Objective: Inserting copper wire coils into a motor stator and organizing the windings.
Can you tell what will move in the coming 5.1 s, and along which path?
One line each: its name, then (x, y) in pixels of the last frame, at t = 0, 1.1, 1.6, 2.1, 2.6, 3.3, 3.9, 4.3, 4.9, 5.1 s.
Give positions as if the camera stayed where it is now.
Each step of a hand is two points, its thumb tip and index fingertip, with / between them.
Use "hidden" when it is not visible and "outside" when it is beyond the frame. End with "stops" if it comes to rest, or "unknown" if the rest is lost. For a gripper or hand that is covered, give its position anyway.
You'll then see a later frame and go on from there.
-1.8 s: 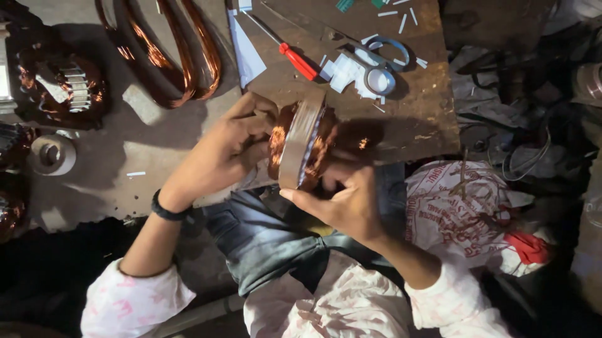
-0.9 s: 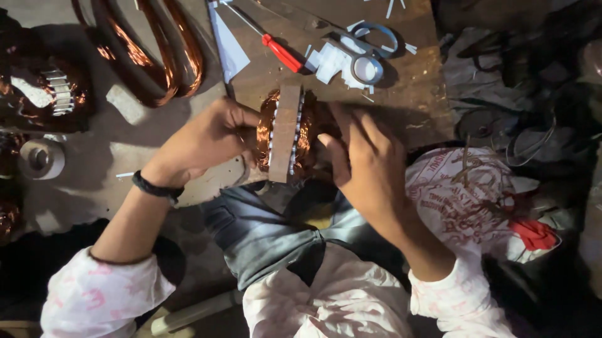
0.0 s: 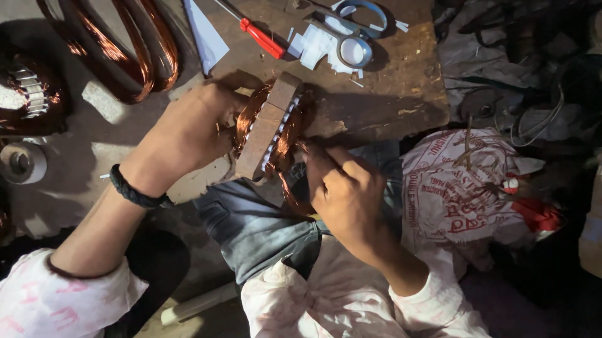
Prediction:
left hand: (236, 131)/(256, 110) (236, 147)/(261, 110) (232, 146)/(235, 134) (237, 140)/(264, 117) (236, 140)/(251, 118) (233, 141)/(239, 122) (241, 141)/(272, 109) (240, 140)/(276, 115) (242, 142)/(269, 120) (244, 141)/(269, 122)
right hand: (320, 167)/(307, 141) (304, 161)/(305, 155) (301, 155)/(301, 143) (303, 155)/(306, 152) (304, 142)/(306, 141) (304, 148)/(306, 144) (306, 147)/(309, 144) (310, 151)/(311, 151) (290, 173)/(298, 163) (290, 171)/(301, 165)

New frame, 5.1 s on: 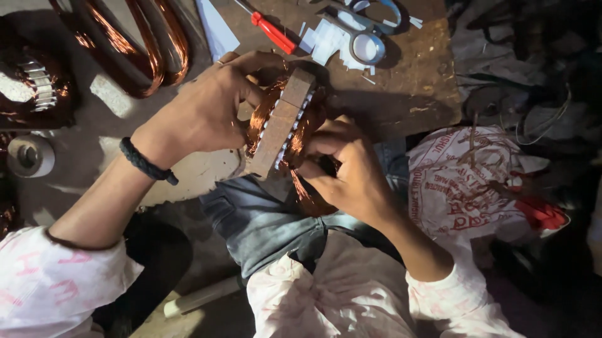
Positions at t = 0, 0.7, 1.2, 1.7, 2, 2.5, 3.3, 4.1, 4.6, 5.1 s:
copper-wound motor stator: (283, 122) (284, 122) (290, 123) (284, 118) (272, 129) (269, 129) (276, 131) (279, 138) (281, 134) (273, 127)
left hand: (248, 135)/(274, 115) (251, 136)/(265, 116) (243, 132)/(268, 108) (242, 133)/(268, 124) (264, 137)/(267, 114) (269, 128)/(262, 114) (262, 134)/(259, 120) (259, 136)/(254, 122) (264, 131)/(264, 111) (269, 128)/(246, 129)
right hand: (295, 166)/(306, 159) (315, 147)/(318, 137) (321, 136)/(331, 130) (295, 141)/(298, 143) (273, 187)/(291, 170) (376, 85)/(364, 73) (339, 111)/(339, 106) (320, 133)/(313, 128) (323, 164)/(321, 145) (371, 90)/(352, 70)

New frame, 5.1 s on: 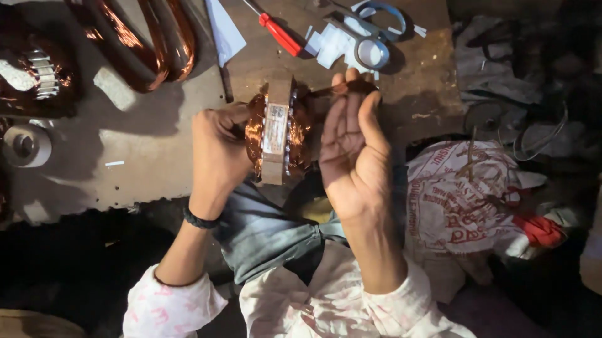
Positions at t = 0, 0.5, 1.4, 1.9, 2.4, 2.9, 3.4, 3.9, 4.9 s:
copper-wound motor stator: (277, 130) (273, 131) (279, 139) (276, 137) (281, 142) (280, 143) (283, 141) (275, 136) (272, 131)
left hand: (274, 130)/(251, 130) (273, 129)/(256, 129) (268, 159)/(274, 152) (243, 149)/(248, 137) (247, 159)/(243, 138) (252, 146)/(261, 132) (248, 159)/(254, 149) (228, 165)/(222, 148) (235, 143)/(230, 133)
right hand: (378, 98)/(359, 78) (348, 150)/(335, 130) (317, 163)/(313, 154) (314, 140)/(310, 126) (324, 143)/(305, 125) (316, 152)/(321, 136) (311, 146)/(320, 133) (311, 153)/(311, 145) (309, 156)/(310, 136)

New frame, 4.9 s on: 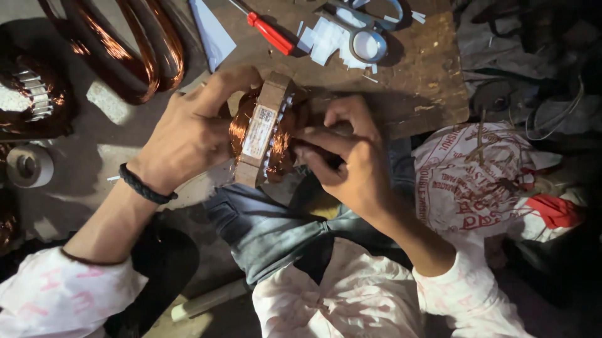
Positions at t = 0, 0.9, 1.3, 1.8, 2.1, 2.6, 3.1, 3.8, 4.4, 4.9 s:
copper-wound motor stator: (263, 131) (268, 138) (272, 135) (272, 135) (268, 135) (283, 140) (275, 136) (279, 143) (273, 138) (271, 132)
left hand: (227, 145)/(221, 135) (254, 144)/(258, 119) (242, 140)/(248, 122) (261, 125)/(258, 115) (262, 147)/(266, 117) (252, 131)/(257, 123) (275, 140)/(270, 115) (244, 136)/(257, 129) (257, 157)/(259, 125) (237, 186)/(235, 160)
right hand: (303, 153)/(301, 132) (309, 153)/(309, 143) (308, 155)/(312, 146) (311, 148)/(313, 141) (310, 149)/(312, 135) (315, 150)/(314, 140) (315, 150)/(317, 141) (305, 153)/(314, 149) (309, 149)/(305, 134) (330, 135)/(328, 139)

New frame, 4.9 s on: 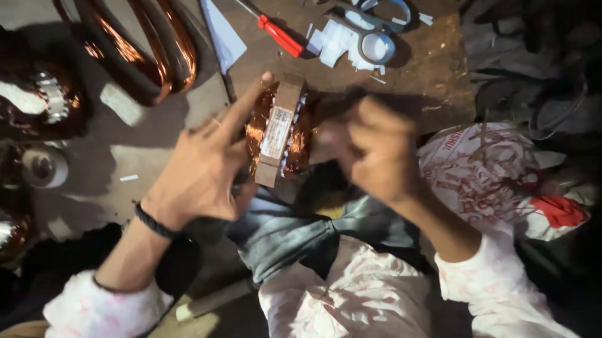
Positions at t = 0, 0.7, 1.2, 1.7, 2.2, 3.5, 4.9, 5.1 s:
copper-wound motor stator: (279, 131) (262, 123) (266, 126) (266, 125) (269, 126) (270, 123) (277, 130) (274, 126)
red-handled screwdriver: (265, 22) (338, 9) (318, 145) (310, 142) (309, 143) (315, 144) (334, 92) (317, 83)
left hand: (245, 184)/(244, 157) (207, 145)/(203, 142) (259, 123)/(268, 98) (257, 119)/(255, 104) (257, 133)/(266, 107) (235, 125)/(236, 118) (258, 191)/(229, 158) (274, 188)/(240, 142)
right hand: (338, 134)/(337, 138) (364, 27)/(354, 27) (325, 162)/(335, 155) (325, 166)/(330, 161) (318, 162)/(327, 164) (334, 177)/(324, 153) (349, 103)/(351, 96) (337, 118)/(336, 114)

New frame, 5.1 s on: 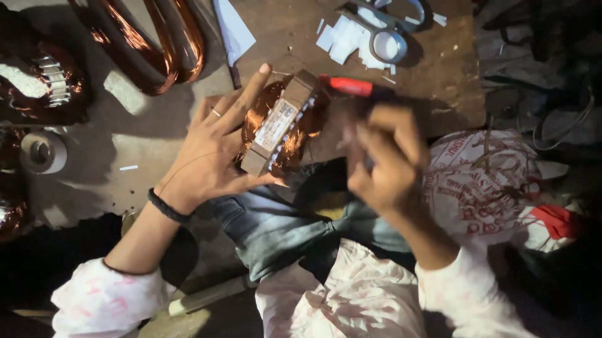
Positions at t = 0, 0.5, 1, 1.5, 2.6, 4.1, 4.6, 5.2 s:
copper-wound motor stator: (281, 123) (288, 123) (285, 117) (283, 120) (283, 121) (284, 120) (274, 111) (271, 110)
left hand: (278, 185)/(246, 137) (278, 179)/(248, 141) (258, 156)/(247, 132) (276, 175)/(249, 132) (276, 171)/(261, 128) (285, 182)/(265, 120) (241, 121)/(222, 66) (237, 119)/(256, 81)
right hand: (347, 118)/(346, 113) (314, 142)/(310, 135) (327, 152)/(316, 141) (373, 89)/(364, 77) (370, 155)/(364, 151) (317, 146)/(320, 144) (318, 142)/(304, 127) (309, 142)/(305, 127)

